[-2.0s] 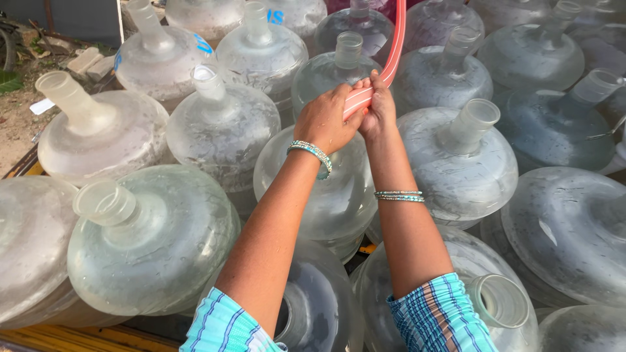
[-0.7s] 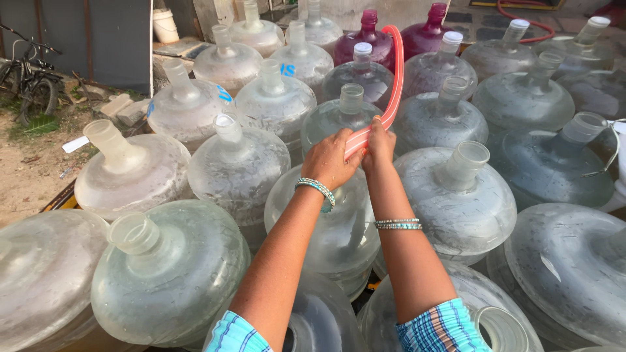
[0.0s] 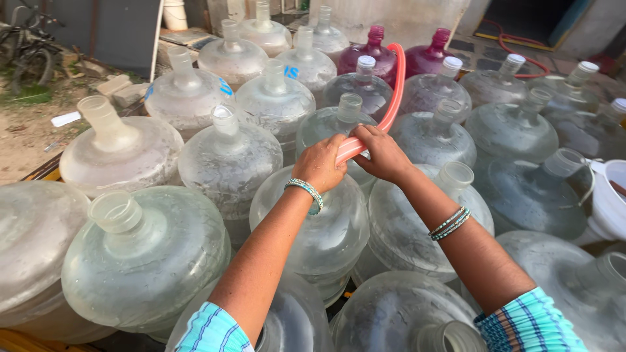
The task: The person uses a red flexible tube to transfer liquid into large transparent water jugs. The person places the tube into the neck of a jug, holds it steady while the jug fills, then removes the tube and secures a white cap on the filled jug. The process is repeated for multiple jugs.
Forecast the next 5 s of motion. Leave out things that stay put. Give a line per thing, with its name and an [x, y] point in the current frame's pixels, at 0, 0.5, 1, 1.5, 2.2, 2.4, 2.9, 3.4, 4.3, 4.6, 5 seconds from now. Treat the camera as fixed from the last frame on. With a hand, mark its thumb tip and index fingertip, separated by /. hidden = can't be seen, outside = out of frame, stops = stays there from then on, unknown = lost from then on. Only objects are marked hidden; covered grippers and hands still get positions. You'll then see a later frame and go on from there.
red flexible hose with white stripes: [396, 100] [404, 98] [399, 109] stops

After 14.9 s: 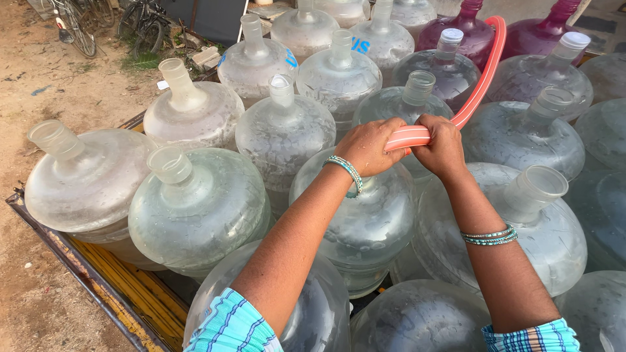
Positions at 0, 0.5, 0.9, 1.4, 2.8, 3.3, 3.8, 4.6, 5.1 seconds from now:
red flexible hose with white stripes: [477, 93] [478, 93] [481, 93] [480, 95] [499, 74] outside [585, 111] [575, 108] [583, 109]
left hand: [408, 154]/[402, 132] [408, 154]/[402, 132] [408, 154]/[402, 131] [407, 154]/[403, 132] [429, 125]/[419, 97] outside [579, 174]/[565, 149] [570, 183]/[545, 163] [578, 179]/[547, 163]
right hand: [411, 140]/[418, 135] [412, 140]/[419, 134] [412, 139]/[419, 135] [412, 140]/[419, 135] [443, 109]/[451, 104] outside [565, 138]/[586, 128] [588, 120]/[576, 121] [596, 131]/[585, 128]

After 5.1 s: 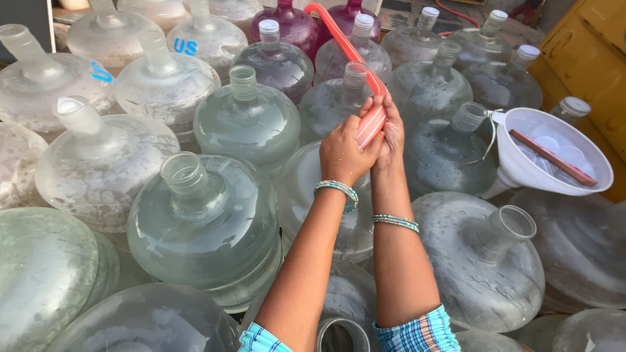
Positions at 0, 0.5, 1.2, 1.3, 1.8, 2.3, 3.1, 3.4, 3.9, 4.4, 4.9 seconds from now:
red flexible hose with white stripes: [373, 78] [376, 88] [377, 89] [377, 90] [376, 88] [375, 87] [375, 83] [388, 75] [378, 78] stops

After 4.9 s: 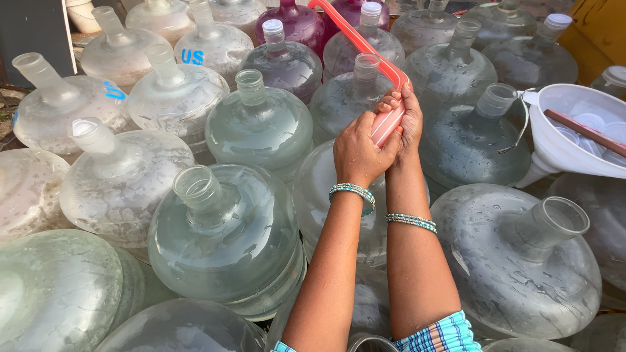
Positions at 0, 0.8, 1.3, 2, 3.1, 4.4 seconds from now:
right hand: [407, 85]/[404, 80] [408, 86]/[403, 83] [410, 85]/[401, 90] [414, 82]/[402, 88] [412, 84]/[401, 89] [416, 81]/[404, 94]

